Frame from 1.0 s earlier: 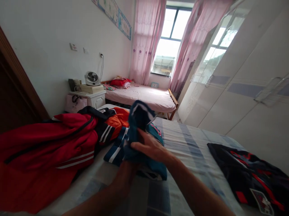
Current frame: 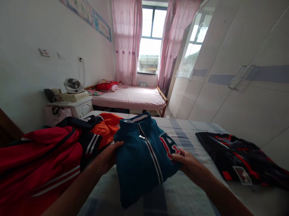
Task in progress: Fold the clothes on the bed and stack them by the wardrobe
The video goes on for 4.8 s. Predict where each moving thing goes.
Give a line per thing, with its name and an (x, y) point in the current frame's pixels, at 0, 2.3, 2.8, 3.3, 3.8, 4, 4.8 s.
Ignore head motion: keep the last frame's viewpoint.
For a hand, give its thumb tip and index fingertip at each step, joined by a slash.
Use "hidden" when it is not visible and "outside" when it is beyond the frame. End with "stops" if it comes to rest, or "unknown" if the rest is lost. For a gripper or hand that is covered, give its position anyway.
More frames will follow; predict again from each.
teal and gray varsity jacket: (145, 157) (204, 134) stops
red, navy and white track jacket: (45, 162) (45, 162) (45, 162) (94, 164) (146, 167) (154, 174) (158, 171)
left hand: (125, 143)/(128, 142) (126, 151)/(126, 145) (98, 146)/(102, 138) unknown

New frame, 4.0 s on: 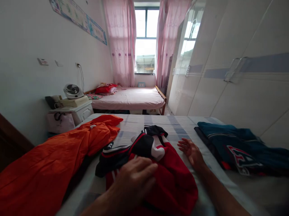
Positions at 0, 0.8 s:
left hand: (153, 176)/(158, 167) (111, 160)/(114, 156)

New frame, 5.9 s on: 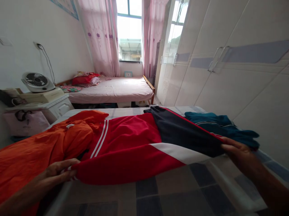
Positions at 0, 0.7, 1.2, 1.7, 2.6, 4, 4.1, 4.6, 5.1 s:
red, navy and white track jacket: (144, 145) (144, 148) (142, 146) (135, 146) (140, 149) (142, 140) (143, 140) (141, 137) (142, 140)
right hand: (216, 145)/(210, 141) (210, 149)/(204, 147) (201, 145)/(198, 140) (171, 122)/(172, 122) (177, 127)/(177, 127) (166, 117)/(167, 117) (167, 116)/(167, 117) (172, 105)/(172, 108) (169, 111)/(169, 111)

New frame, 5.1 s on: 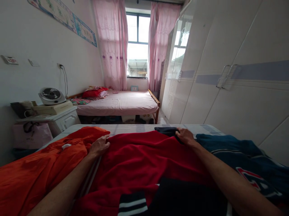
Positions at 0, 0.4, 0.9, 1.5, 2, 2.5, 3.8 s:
red, navy and white track jacket: (144, 168) (147, 180) (147, 180) (149, 191) (147, 173) (146, 174) (145, 167)
left hand: (109, 140)/(109, 135) (119, 157)/(122, 146) (116, 206)/(125, 187) (142, 147)/(146, 142) (85, 196)/(80, 209) (102, 198)/(108, 184) (116, 138)/(118, 133)
right hand: (177, 132)/(177, 131) (173, 148)/(168, 138) (186, 182)/(177, 169) outside (188, 212)/(174, 196) (191, 208)/(180, 191) (174, 128)/(175, 126)

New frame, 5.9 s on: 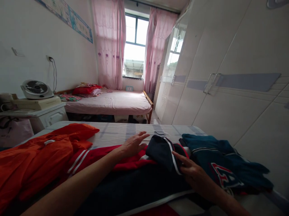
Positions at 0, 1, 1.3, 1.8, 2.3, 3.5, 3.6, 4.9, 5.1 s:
red, navy and white track jacket: (135, 177) (134, 184) (131, 183) (130, 182) (132, 182) (130, 186) (130, 185) (133, 177) (131, 177)
left hand: (146, 144)/(150, 135) (127, 173)/(131, 169) (114, 153)/(111, 158) (105, 146)/(104, 142) (92, 173)/(107, 163) (90, 156)/(95, 146) (87, 166)/(94, 154) (114, 178)/(117, 163) (152, 191)/(152, 173)
right hand: (184, 172)/(178, 178) (179, 155)/(176, 154) (173, 145)/(171, 145) (173, 144)/(171, 142) (157, 161)/(157, 161) (167, 165)/(165, 164) (169, 169)/(167, 168) (192, 163)/(191, 163) (184, 165)/(189, 171)

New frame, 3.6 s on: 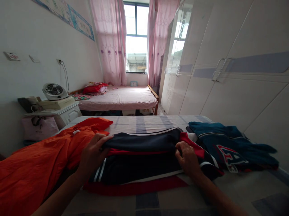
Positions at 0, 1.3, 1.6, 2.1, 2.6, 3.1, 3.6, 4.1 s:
red, navy and white track jacket: (144, 161) (146, 158) (144, 159) (134, 162) (115, 170) (121, 165) (134, 162) (145, 173)
left hand: (111, 145)/(114, 138) (132, 156)/(133, 146) (163, 165)/(162, 153) (173, 160)/(173, 156) unknown
right hand: (176, 150)/(175, 149) (198, 146)/(197, 146) (191, 147)/(196, 153) unknown

